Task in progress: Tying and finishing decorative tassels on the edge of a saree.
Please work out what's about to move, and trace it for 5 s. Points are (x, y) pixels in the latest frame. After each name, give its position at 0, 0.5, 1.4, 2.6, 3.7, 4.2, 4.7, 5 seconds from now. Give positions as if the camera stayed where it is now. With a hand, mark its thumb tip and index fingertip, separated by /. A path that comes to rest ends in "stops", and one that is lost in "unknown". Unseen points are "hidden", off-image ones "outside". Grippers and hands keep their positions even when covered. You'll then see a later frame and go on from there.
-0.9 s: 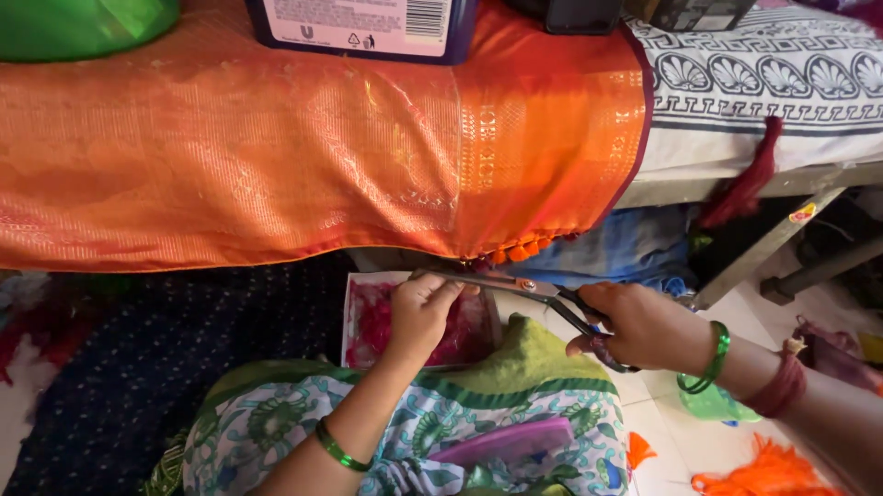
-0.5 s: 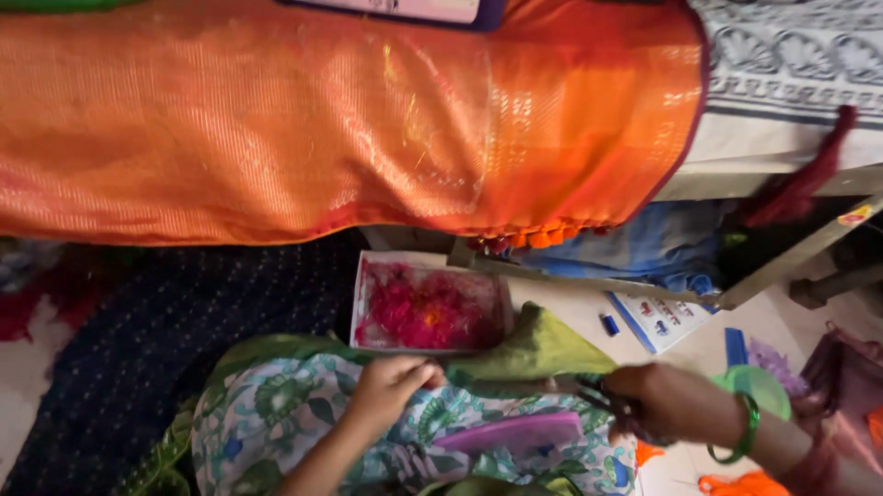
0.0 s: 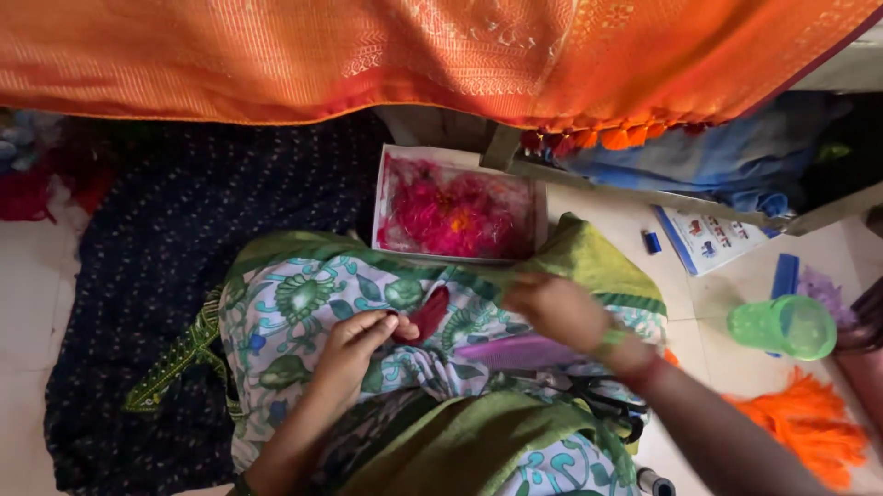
maroon thread bundle: (426, 316) (519, 206) (567, 152) hidden (509, 203) (542, 196) (552, 183) (549, 195)
orange silk saree: (400, 48) (400, 48) outside outside outside outside outside outside
left hand: (391, 320)/(406, 327) (502, 225)/(499, 152) (562, 137)/(575, 136) (512, 142)/(515, 139) (538, 134)/(535, 169) (569, 147)/(580, 156) (560, 119)/(582, 145) (551, 129)/(568, 157)
right hand: (520, 310)/(506, 304) (560, 213)/(550, 194) (666, 242)/(669, 239) (572, 217)/(577, 213) (545, 176)/(543, 163) (592, 146)/(605, 128) (633, 135)/(634, 129) (623, 119)/(651, 121)

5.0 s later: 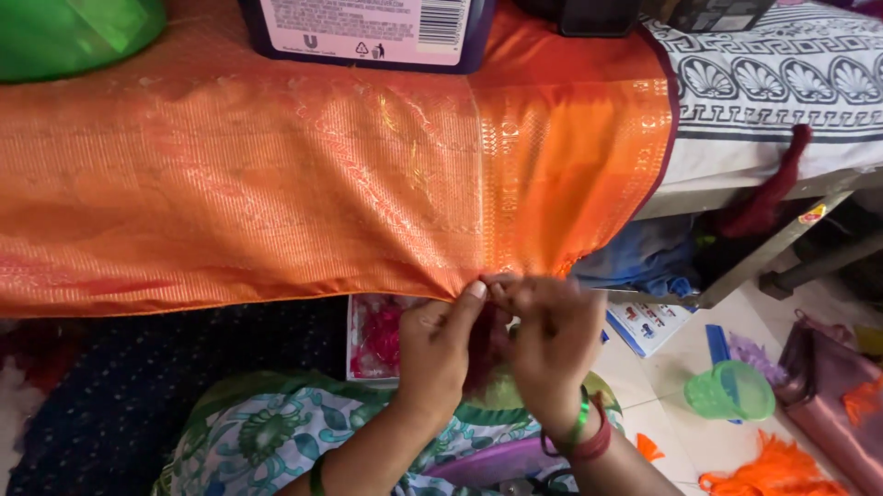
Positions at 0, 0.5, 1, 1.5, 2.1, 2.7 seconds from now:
orange silk saree: (339, 186) (350, 190) (351, 198) (365, 193) (363, 198) (359, 204)
left hand: (474, 292)/(492, 309) (477, 295)/(482, 329) (473, 295)/(490, 293) (438, 390)/(437, 389) (459, 361)/(458, 347) (477, 293)/(491, 282)
right hand: (521, 283)/(540, 283) (506, 296)/(515, 294) (531, 272)/(536, 272) (529, 269)/(538, 271) (524, 268)/(540, 265) (526, 278)/(538, 271)

